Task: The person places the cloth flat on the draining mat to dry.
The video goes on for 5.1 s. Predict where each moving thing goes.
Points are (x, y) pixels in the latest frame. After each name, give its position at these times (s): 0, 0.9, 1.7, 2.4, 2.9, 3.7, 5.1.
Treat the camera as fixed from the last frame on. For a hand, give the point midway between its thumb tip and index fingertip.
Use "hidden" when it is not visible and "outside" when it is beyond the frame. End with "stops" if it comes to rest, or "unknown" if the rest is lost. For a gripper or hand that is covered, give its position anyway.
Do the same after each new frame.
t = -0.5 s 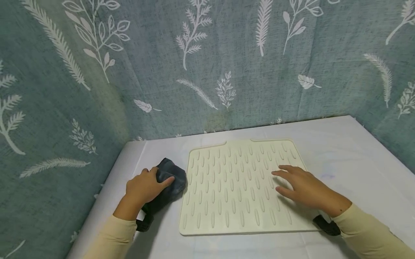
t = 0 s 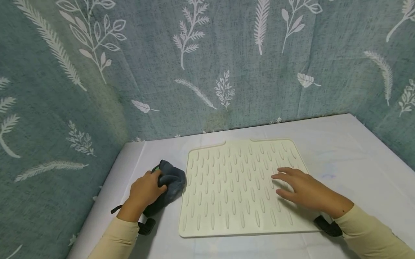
green and dark gray cloth: (167, 184) (185, 171) (233, 173) (234, 171) (230, 167) (222, 172) (207, 176)
left hand: (160, 179) (173, 165) (220, 167) (228, 168) (229, 170) (205, 182) (198, 187)
right hand: (267, 184) (268, 181) (269, 179) (267, 181) (267, 182) (265, 184) (206, 177)

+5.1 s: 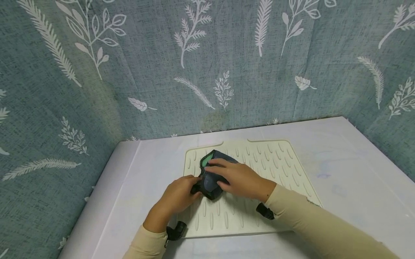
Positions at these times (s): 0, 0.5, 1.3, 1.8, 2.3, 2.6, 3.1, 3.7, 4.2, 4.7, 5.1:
green and dark gray cloth: (213, 174) (212, 174) (218, 176) (221, 176) (223, 177) (223, 178) (223, 179) (223, 181) stops
right hand: (206, 176) (207, 181) (228, 184) (238, 186) (244, 188) (246, 189) (246, 191) stops

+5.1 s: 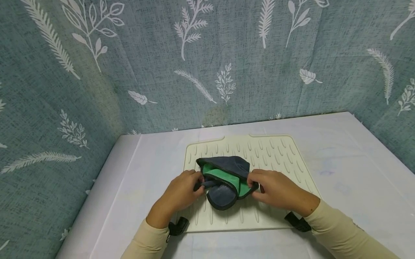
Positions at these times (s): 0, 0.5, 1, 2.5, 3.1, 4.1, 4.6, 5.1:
right hand: (246, 190) (246, 195) (247, 198) (246, 200) (247, 200) (243, 194) stops

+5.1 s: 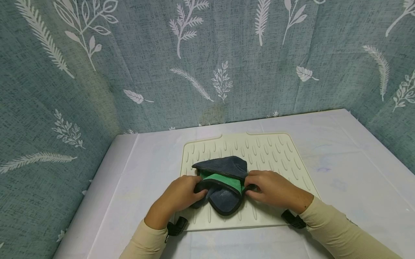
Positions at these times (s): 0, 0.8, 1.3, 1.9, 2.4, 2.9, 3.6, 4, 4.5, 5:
green and dark gray cloth: (223, 183) (223, 184) (223, 184) (224, 185) (223, 184) (227, 182) (237, 175) (226, 180) stops
left hand: (200, 188) (202, 191) (202, 187) (201, 192) (204, 197) (205, 187) (190, 168) (179, 163) (188, 167) (223, 212)
right hand: (239, 192) (240, 193) (239, 194) (241, 197) (241, 198) (244, 188) (258, 157) (264, 149) (261, 154) (261, 154)

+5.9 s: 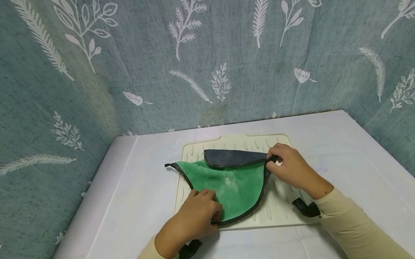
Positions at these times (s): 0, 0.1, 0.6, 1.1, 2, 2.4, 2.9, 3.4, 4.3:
green and dark gray cloth: (227, 183) (228, 184) (229, 187) (230, 188) (229, 190) (229, 189) (229, 189) (230, 188) (240, 172)
left hand: (210, 224) (206, 222) (210, 228) (215, 213) (177, 173) (181, 176) (182, 163) (184, 154) (190, 142)
right hand: (262, 162) (262, 167) (265, 184) (265, 185) (239, 157) (234, 160) (226, 169) (235, 163) (263, 139)

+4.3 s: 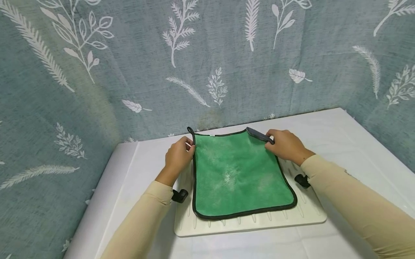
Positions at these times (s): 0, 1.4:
left hand: (188, 146) (192, 212)
right hand: (260, 140) (278, 200)

